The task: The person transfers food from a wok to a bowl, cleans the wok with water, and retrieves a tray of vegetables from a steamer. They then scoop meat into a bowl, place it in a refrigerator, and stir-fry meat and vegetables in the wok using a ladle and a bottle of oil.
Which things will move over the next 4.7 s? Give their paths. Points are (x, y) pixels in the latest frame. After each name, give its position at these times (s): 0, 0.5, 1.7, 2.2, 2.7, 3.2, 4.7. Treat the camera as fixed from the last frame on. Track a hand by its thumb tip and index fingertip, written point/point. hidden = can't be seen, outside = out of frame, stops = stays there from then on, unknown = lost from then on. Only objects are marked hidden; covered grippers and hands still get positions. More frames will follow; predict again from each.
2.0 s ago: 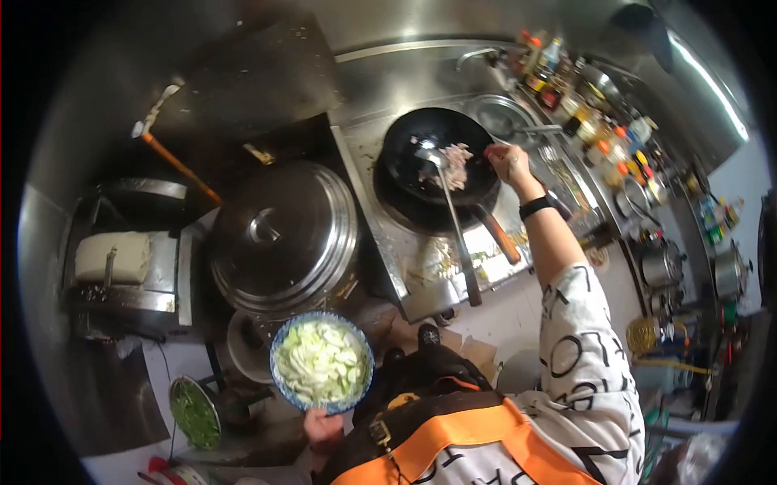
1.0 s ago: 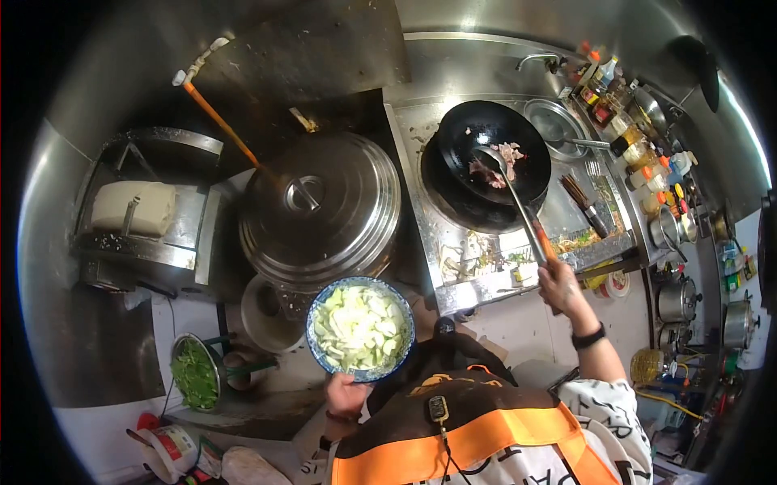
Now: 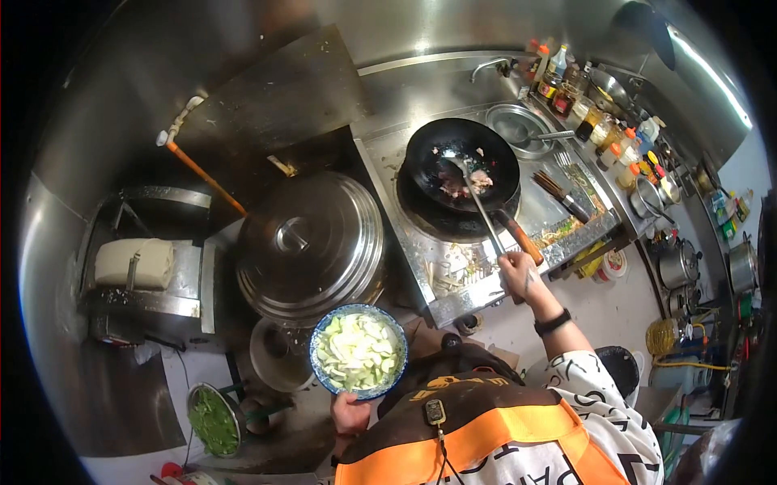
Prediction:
long steel ladle with wooden grip: (482, 215) (489, 210) (495, 205) (504, 218) (492, 206) (512, 218) (513, 217)
blue and white patterned bowl: (358, 352) (359, 343) (349, 351) (346, 360) (357, 343) (378, 319) (491, 109)
sliced pale green vegetables: (358, 352) (357, 342) (343, 350) (341, 361) (347, 344) (361, 325) (477, 176)
pink meat pieces: (466, 181) (465, 173) (467, 175) (458, 181) (463, 178) (470, 173) (500, 153)
left hand: (353, 396)/(355, 368) (348, 388)/(351, 360) (346, 395)/(346, 362) (345, 405)/(347, 374) (351, 387)/(351, 357) (360, 359)/(365, 334) (441, 124)/(453, 91)
right hand: (503, 261)/(503, 267) (510, 258)/(507, 270) (505, 247)/(504, 257) (519, 266)/(518, 273) (501, 247)/(498, 255) (522, 264)/(522, 271) (535, 272)/(538, 266)

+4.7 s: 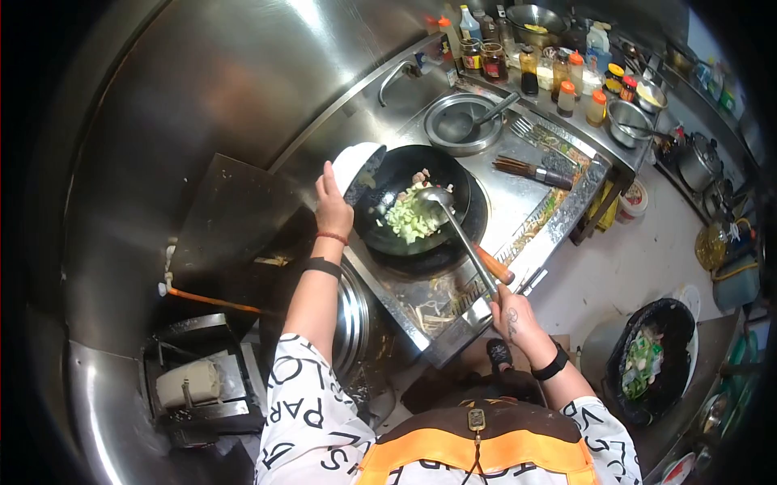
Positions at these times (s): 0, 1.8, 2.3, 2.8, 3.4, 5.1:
black wok with wooden handle: (412, 202) (412, 202) (412, 202) (412, 202) (412, 202) (419, 219)
long steel ladle with wooden grip: (464, 242) hidden hidden hidden (479, 185) (512, 214)
blue and white patterned bowl: (357, 172) hidden hidden outside hidden hidden
sliced pale green vegetables: (410, 218) hidden hidden hidden (408, 221) (421, 236)
pink meat pieces: (420, 184) hidden hidden hidden (434, 209) (427, 238)

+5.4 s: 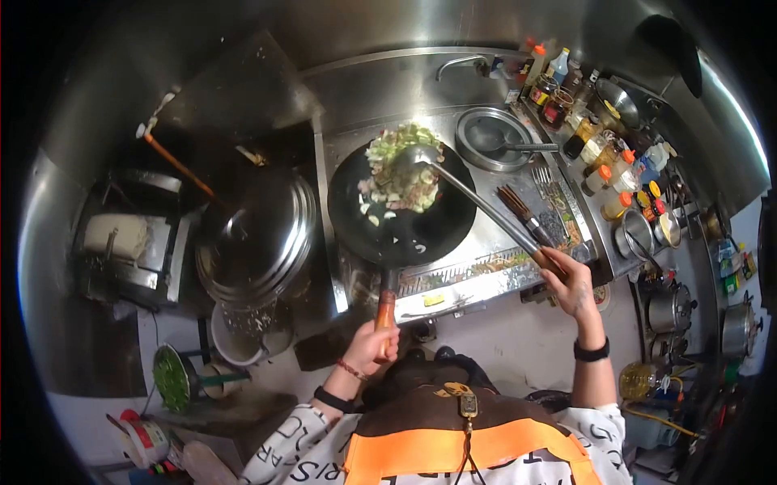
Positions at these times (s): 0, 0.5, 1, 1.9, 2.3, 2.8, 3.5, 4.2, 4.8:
black wok with wooden handle: (402, 202) (403, 179) stops
long steel ladle with wooden grip: (484, 207) (463, 226) stops
large plastic jug with blue label: (653, 161) (653, 161) (656, 161) (681, 147) (661, 108) (530, 157) (506, 159) (509, 153) (681, 130)
left hand: (396, 326)/(396, 328) (383, 271)/(403, 274) (393, 332)/(407, 325) (429, 350)/(439, 343) (407, 340)/(413, 336) (370, 425)/(377, 416) (378, 432)/(387, 424) unknown
right hand: (545, 272)/(546, 249) (586, 235)/(585, 225) (664, 168)/(667, 171) (688, 129)/(686, 133) (668, 105)/(665, 102) (522, 149)/(525, 145) (492, 162)/(497, 148) (502, 138)/(507, 130) (693, 111)/(693, 119)

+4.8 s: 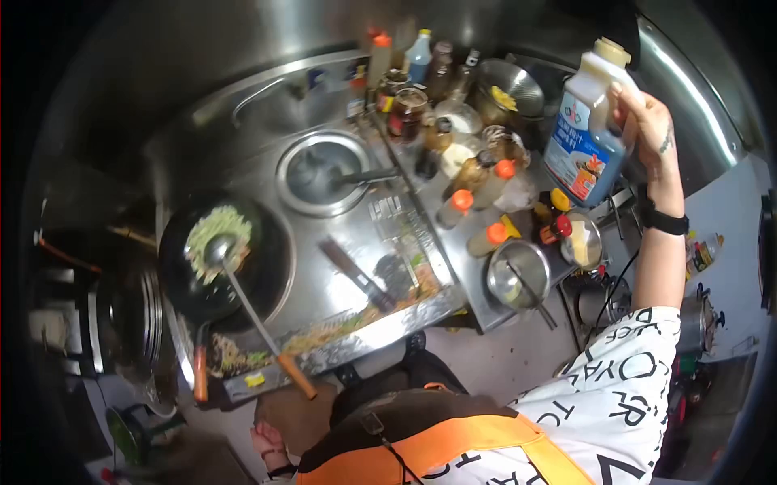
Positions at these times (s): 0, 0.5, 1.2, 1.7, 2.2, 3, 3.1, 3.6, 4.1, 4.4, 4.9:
black wok with wooden handle: (214, 256) (214, 256) (214, 256) (208, 258) (204, 268) (194, 279) (196, 275) (189, 299) (187, 288) (168, 322) (164, 316)
long steel ladle with wooden grip: (254, 319) (254, 319) (254, 319) (258, 315) (229, 316) (258, 279) (234, 297) (243, 286) (240, 299) (285, 325) (269, 268)
large plastic jug with blue label: (590, 127) (578, 157) (555, 166) stops
sliced pale green vegetables: (220, 239) (220, 239) (220, 239) (220, 239) (210, 255) (203, 272) (202, 269) (198, 288) (194, 279) (183, 325) (174, 299)
pink meat pieces: hidden hidden hidden (237, 263) (237, 264) (224, 255) (222, 251) (225, 270) (223, 256) (226, 292) (226, 258)
left hand: (252, 427)/(260, 431) (294, 431)/(309, 429) (277, 432)/(286, 427) (187, 387)/(200, 376) (218, 378)/(223, 376) (214, 378)/(217, 380) (222, 375)/(223, 375) (218, 400)/(224, 403) (220, 376)/(222, 376) (202, 414)/(207, 417) (203, 400)/(211, 400)
right hand: (620, 89)/(620, 103) (586, 147)/(585, 147) (576, 143)/(578, 135) (307, 367)/(279, 339) (269, 359)/(260, 336) (287, 333)/(293, 317) (263, 347)/(269, 330) (293, 321)/(286, 303) (265, 343)/(270, 329) (347, 346)/(330, 331) (322, 345)/(322, 329)

